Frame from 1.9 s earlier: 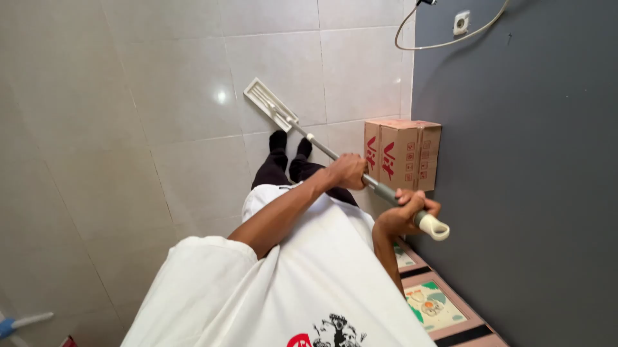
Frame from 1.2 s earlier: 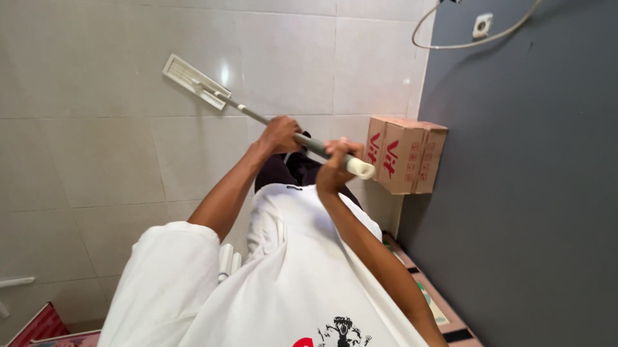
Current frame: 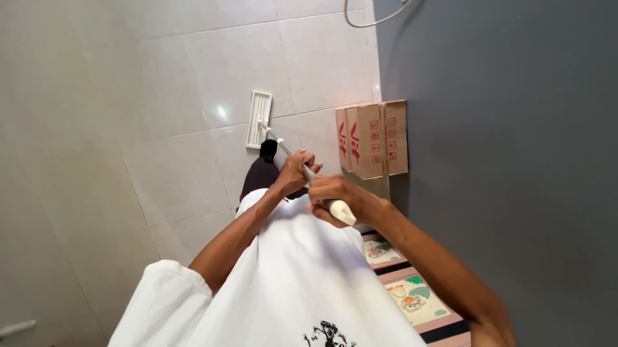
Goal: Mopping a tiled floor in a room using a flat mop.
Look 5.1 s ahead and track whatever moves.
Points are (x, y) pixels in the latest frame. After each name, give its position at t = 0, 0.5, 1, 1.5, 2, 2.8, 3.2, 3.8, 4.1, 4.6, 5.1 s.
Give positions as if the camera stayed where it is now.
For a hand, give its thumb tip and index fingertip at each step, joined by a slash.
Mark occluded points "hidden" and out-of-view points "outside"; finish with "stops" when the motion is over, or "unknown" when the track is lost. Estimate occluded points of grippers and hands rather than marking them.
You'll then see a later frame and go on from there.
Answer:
flat mop with metal handle: (293, 156) (335, 180) (317, 208) (303, 222) (286, 225) (230, 228) (212, 224) (164, 230) (162, 250) (222, 270) (285, 270)
left hand: (322, 165)/(307, 169) (357, 205)/(345, 202) (332, 237)/(325, 231) (320, 248)/(320, 246) (318, 254)/(317, 252) (273, 247)/(273, 248) (260, 239)/(260, 238) (214, 227)/(209, 228) (201, 230)/(196, 240) (266, 256)/(258, 256) (314, 268)/(300, 270)
right hand: (314, 206)/(319, 210) (349, 239)/(363, 253) (324, 274)/(322, 287) (323, 291)/(318, 303) (327, 298)/(325, 311) (283, 283)/(274, 295) (267, 268)/(261, 278) (201, 249)/(198, 261) (176, 279)/(181, 286) (238, 333)/(249, 334) outside

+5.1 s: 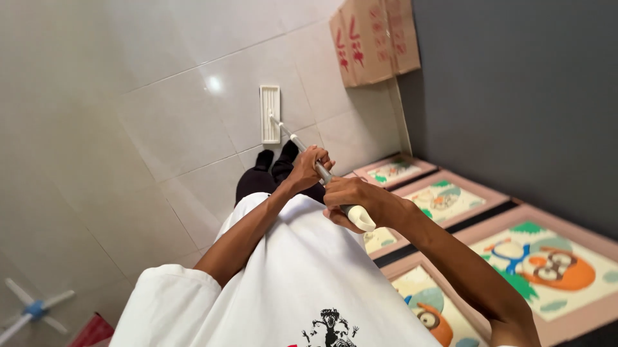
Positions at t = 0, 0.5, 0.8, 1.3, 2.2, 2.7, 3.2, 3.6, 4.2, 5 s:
flat mop with metal handle: (303, 148) (348, 154) (363, 161) (362, 160) (363, 189) (357, 203) (325, 203) (310, 185) (275, 222) (268, 272)
left hand: (335, 162)/(321, 167) (351, 176)/(338, 174) (352, 185)/(343, 177) (340, 174)/(334, 169) (327, 199)/(327, 191) (316, 220)/(323, 207) (291, 219)/(291, 216) (282, 196)/(285, 193) (263, 222)/(256, 216) (244, 269)/(242, 260)
right hand: (331, 211)/(340, 215) (353, 214)/(366, 225) (359, 211)/(366, 227) (345, 195)/(341, 213) (326, 221)/(316, 236) (337, 253)/(323, 255) (318, 288)/(307, 290) (305, 263)/(294, 262) (247, 288)/(240, 301) outside

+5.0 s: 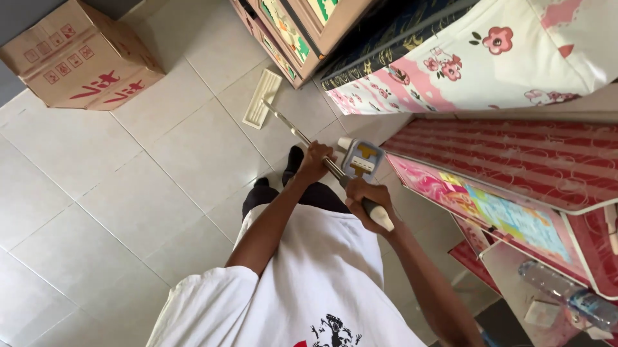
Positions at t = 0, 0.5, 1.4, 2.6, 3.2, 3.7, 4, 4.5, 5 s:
flat mop with metal handle: (309, 144) (304, 187) (177, 221) (276, 203) (357, 183) (383, 177) (403, 156) (458, 133) (460, 124)
left hand: (339, 156)/(328, 161) (337, 202)/(330, 198) (221, 212)/(210, 216) (311, 196)/(308, 198) (378, 195)/(371, 195) (389, 202)/(382, 202) (404, 185)/(397, 184) (439, 155)/(435, 153) (421, 150)/(419, 148)
right hand: (346, 196)/(358, 211) (371, 228)/(369, 243) (212, 238)/(215, 249) (302, 272)/(316, 280) (397, 257)/(408, 268) (420, 235)/(422, 251) (441, 204)/(443, 222) (469, 180)/(476, 193) (458, 168)/(454, 180)

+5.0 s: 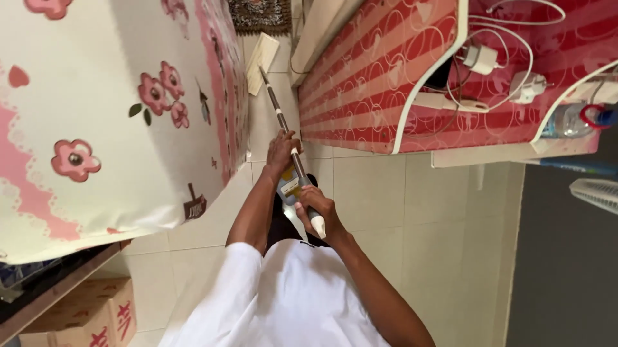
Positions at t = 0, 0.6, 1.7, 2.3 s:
flat mop with metal handle: (285, 127) (298, 175) (268, 241) (286, 269)
left hand: (302, 151)/(299, 151) (323, 181)/(310, 188) (290, 220)/(281, 223) (311, 250)/(300, 256)
right hand: (296, 202)/(305, 213) (322, 238)/(327, 254) (282, 267)/(293, 283) (321, 331)/(332, 343)

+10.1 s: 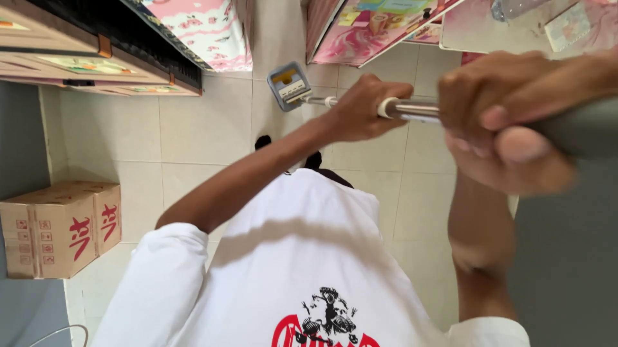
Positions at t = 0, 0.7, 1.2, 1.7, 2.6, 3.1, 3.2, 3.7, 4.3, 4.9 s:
flat mop with metal handle: (381, 108) (347, 110) (334, 113) (340, 114) (336, 89) (338, 94) (342, 91) (341, 90) (344, 94) (349, 92)
left hand: (407, 121)/(393, 117) (361, 120)/(366, 118) (349, 120)/(346, 119) (356, 120)/(363, 112) (357, 100)/(357, 100) (352, 104)/(352, 107) (359, 102)/(358, 104) (359, 101)/(357, 102) (360, 102)/(356, 104) (370, 99)/(359, 99)
right hand: (511, 145)/(491, 133) (377, 124)/(377, 121) (350, 121)/(349, 118) (363, 115)/(361, 115) (359, 69)/(371, 79) (360, 73)/(371, 86) (368, 68)/(381, 80) (366, 67)/(380, 77) (367, 68)/(381, 82) (382, 62)/(395, 72)

